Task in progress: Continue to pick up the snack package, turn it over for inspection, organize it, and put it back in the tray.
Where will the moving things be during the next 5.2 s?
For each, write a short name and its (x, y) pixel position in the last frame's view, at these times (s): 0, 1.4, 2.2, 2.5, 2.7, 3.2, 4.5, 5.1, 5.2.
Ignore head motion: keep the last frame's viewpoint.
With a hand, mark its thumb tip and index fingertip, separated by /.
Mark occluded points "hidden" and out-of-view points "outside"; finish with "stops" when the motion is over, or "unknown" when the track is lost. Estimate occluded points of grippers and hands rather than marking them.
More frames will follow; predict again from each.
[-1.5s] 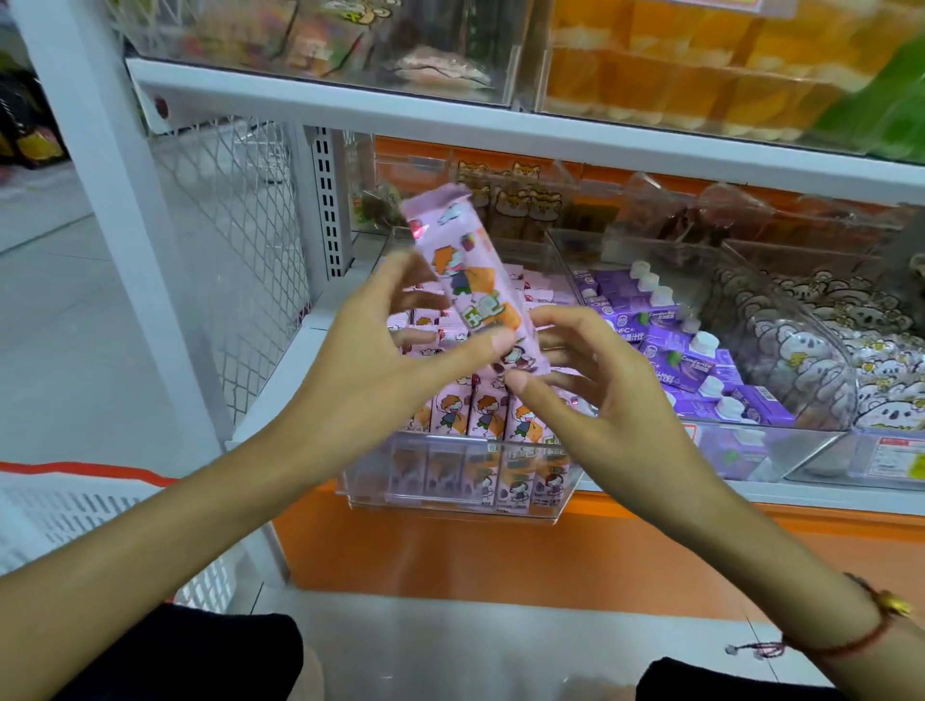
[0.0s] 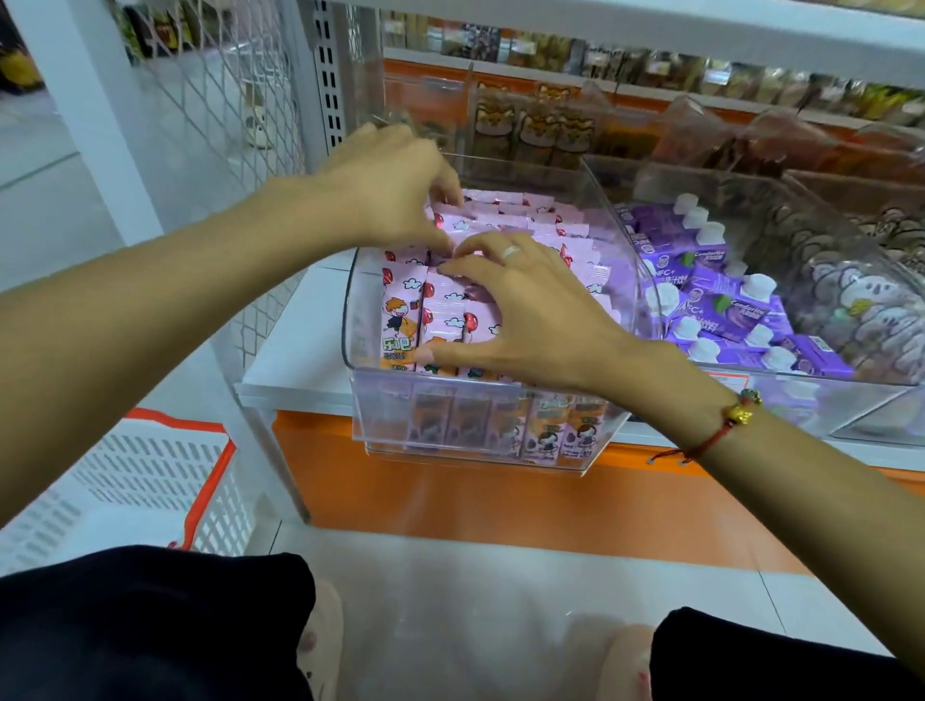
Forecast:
pink cartoon snack package: hidden (430, 136) (590, 301) (610, 298) (600, 298) (612, 313) (569, 255) (608, 280) (602, 278)
left hand: (461, 243)/(464, 197) (364, 48)/(372, 48) (627, 360)/(579, 286) (583, 326)/(582, 299) (609, 350)/(585, 286) (634, 303)/(610, 304) (634, 276)/(589, 224) (617, 348)/(605, 245) (609, 305)/(600, 214)
right hand: (416, 351)/(439, 264) (510, 249)/(514, 190) (582, 313)/(574, 318) (621, 279)/(619, 244) (617, 280)/(642, 263) (640, 246)/(630, 262) (606, 280)/(573, 311) (621, 291)/(649, 241) (598, 299)/(627, 238)

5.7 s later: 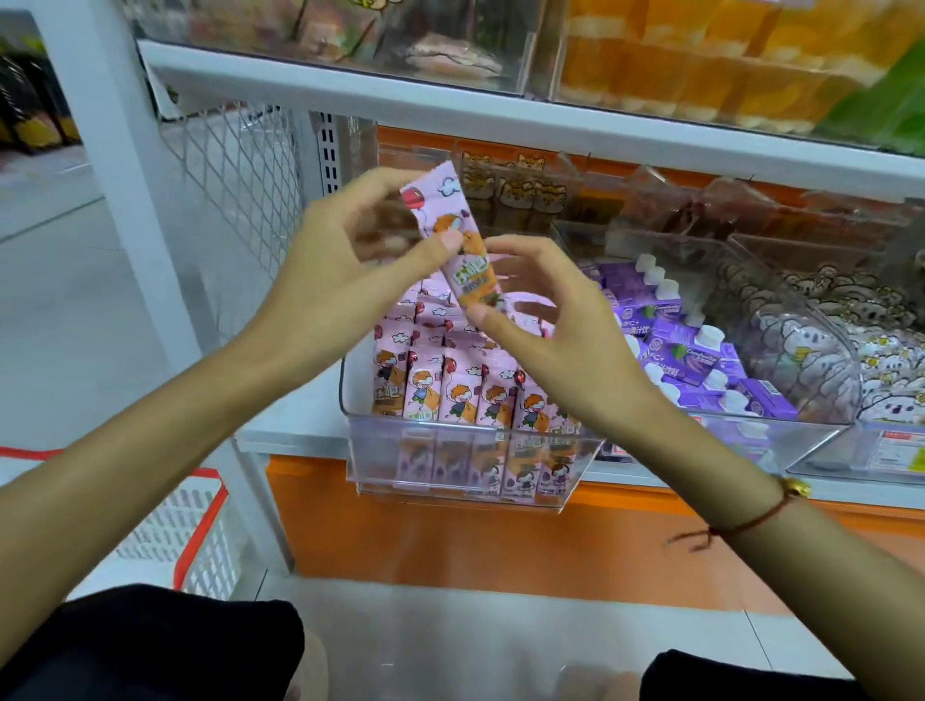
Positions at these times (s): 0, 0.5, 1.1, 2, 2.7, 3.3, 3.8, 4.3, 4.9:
pink cartoon snack package: (455, 243) (401, 235) (423, 293) hidden hidden hidden hidden hidden hidden
pink cartoon snack package: hidden hidden hidden (427, 319) (547, 356) (538, 350) (519, 377) (502, 317) (405, 256)
left hand: (460, 240)/(454, 189) (411, 234)/(404, 200) (440, 310)/(446, 266) (443, 292)/(443, 287) (515, 353)/(527, 311) (522, 369)/(528, 333) (531, 373)/(528, 379) (522, 345)/(491, 315) (397, 228)/(394, 199)
right hand: (471, 305)/(486, 245) (407, 351)/(427, 328) (425, 385)/(430, 330) (466, 375)/(459, 314) (537, 362)/(541, 376) (562, 331)/(560, 297) (538, 320)/(512, 335) (516, 370)/(536, 260) (445, 337)/(448, 308)

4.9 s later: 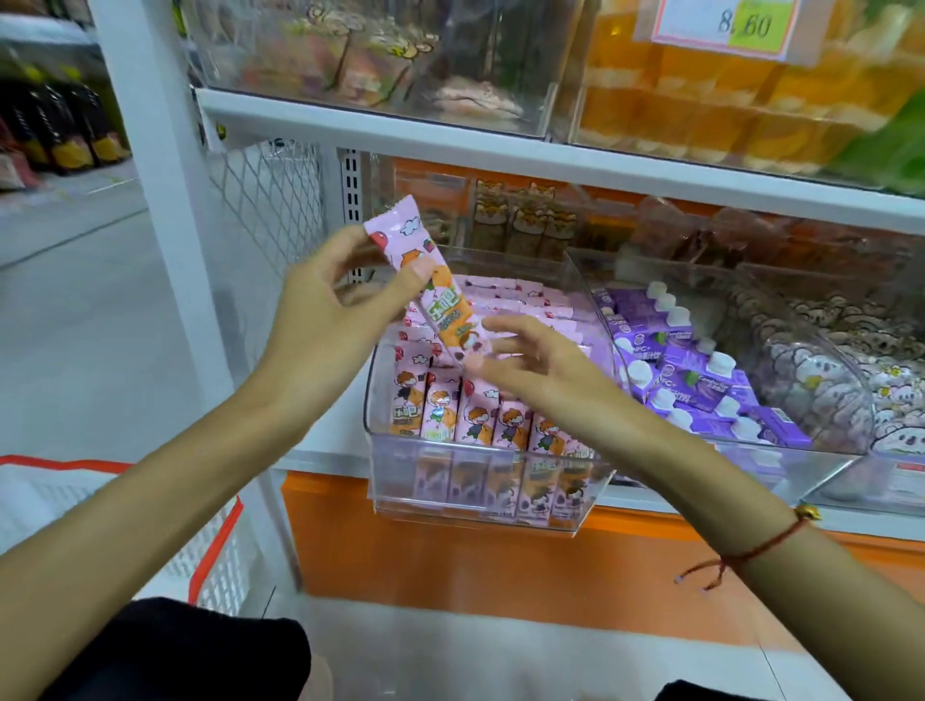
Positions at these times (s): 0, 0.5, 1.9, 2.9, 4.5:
pink cartoon snack package: (431, 283) (430, 303) hidden hidden hidden
pink cartoon snack package: hidden hidden (442, 409) (537, 339) (501, 312)
left hand: (426, 259)/(423, 232) (443, 304)/(434, 258) (459, 365)/(462, 365) (511, 358)/(524, 321) (503, 319)/(514, 328)
right hand: (466, 361)/(468, 332) (438, 391)/(435, 353) (496, 399)/(481, 364) (563, 333)/(553, 278) (542, 347)/(542, 301)

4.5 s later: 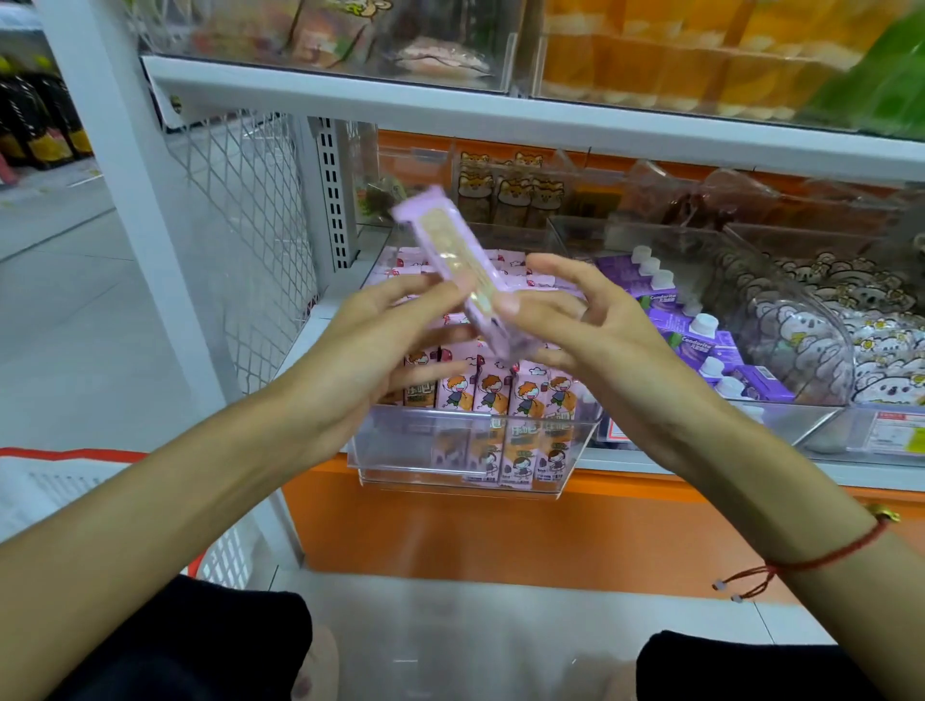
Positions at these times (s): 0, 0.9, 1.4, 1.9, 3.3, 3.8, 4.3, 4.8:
pink cartoon snack package: (462, 272) (397, 345) (418, 377) stops
pink cartoon snack package: hidden hidden hidden hidden (443, 212) (491, 287) (518, 286) (521, 336)
left hand: (470, 282)/(485, 292) (434, 347)/(442, 272) (437, 376)/(437, 322) (446, 382)/(448, 327) (421, 179)/(429, 179) (454, 196)/(470, 216) (523, 355)/(507, 289) (535, 313)/(550, 341)
right hand: (504, 305)/(512, 263) (482, 336)/(470, 302) (474, 372)/(462, 326) (493, 362)/(477, 340) (576, 334)/(579, 300) (504, 282)/(489, 245) (506, 306)/(510, 304) (533, 283)/(532, 271)

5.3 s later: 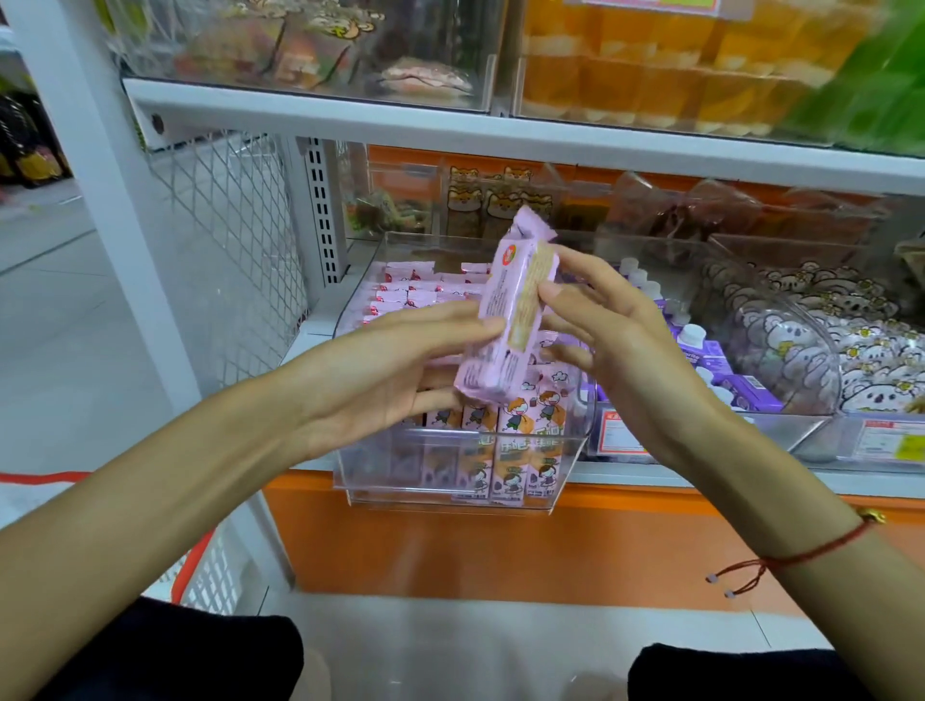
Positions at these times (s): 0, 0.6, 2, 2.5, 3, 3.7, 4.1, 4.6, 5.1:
pink cartoon snack package: (510, 308) (458, 276) (430, 240) hidden hidden hidden hidden hidden hidden
pink cartoon snack package: hidden hidden hidden hidden hidden (427, 282) (502, 325) (515, 311) (511, 301)
left hand: (505, 334)/(528, 322) (483, 301)/(464, 268) (443, 244)/(433, 218) unknown
right hand: (535, 291)/(527, 252) (491, 341)/(504, 245) (463, 399)/(452, 365) (462, 400)/(451, 364) (498, 404)/(496, 385) (492, 340)/(492, 290) (497, 321)/(484, 309) (526, 304)/(512, 294) (529, 302)/(510, 279)

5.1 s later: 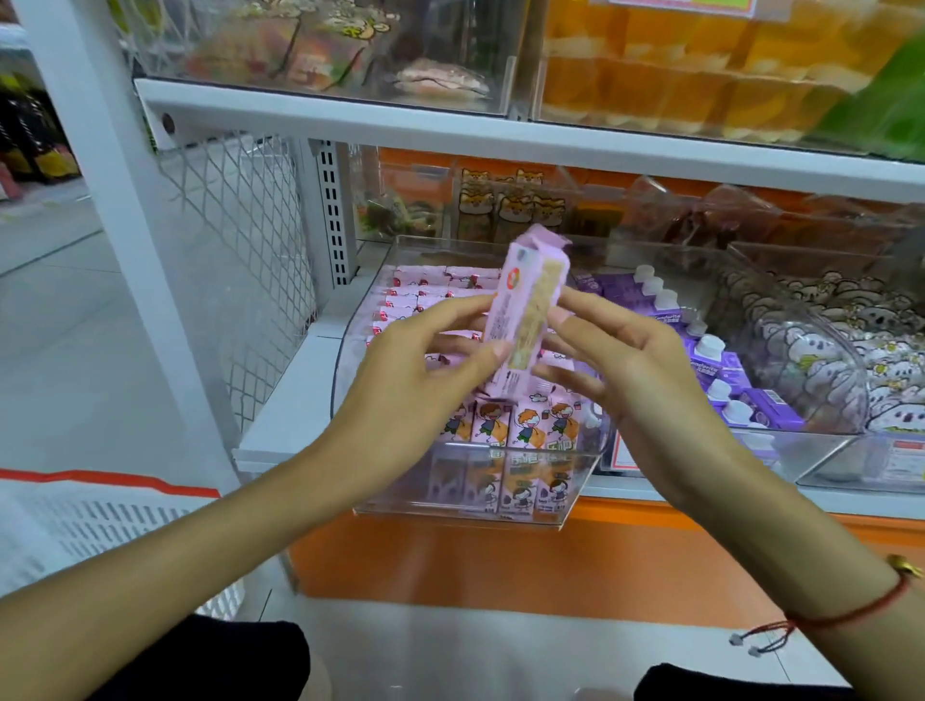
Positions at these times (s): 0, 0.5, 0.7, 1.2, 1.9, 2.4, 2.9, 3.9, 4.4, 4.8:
pink cartoon snack package: (526, 312) (523, 357) (521, 336) (504, 329) (504, 298) (433, 252) (445, 268) hidden hidden hidden
pink cartoon snack package: hidden hidden hidden hidden hidden hidden hidden hidden (458, 258) (401, 284)
left hand: (507, 343)/(517, 295) (508, 354)/(534, 356) (510, 369)/(525, 334) (502, 349)/(504, 299) (475, 306)/(469, 271) (426, 281)/(409, 233) (445, 280)/(444, 241) (461, 278)/(459, 269) (455, 218)/(453, 218) (368, 202)/(377, 200)
right hand: (545, 313)/(525, 289) (535, 321)/(530, 309) (533, 326)/(537, 264) (520, 346)/(515, 274) (554, 317)/(557, 276) (485, 400)/(481, 339) (474, 409)/(463, 373) (477, 412)/(461, 374) (485, 411)/(466, 376) (478, 389)/(482, 321)

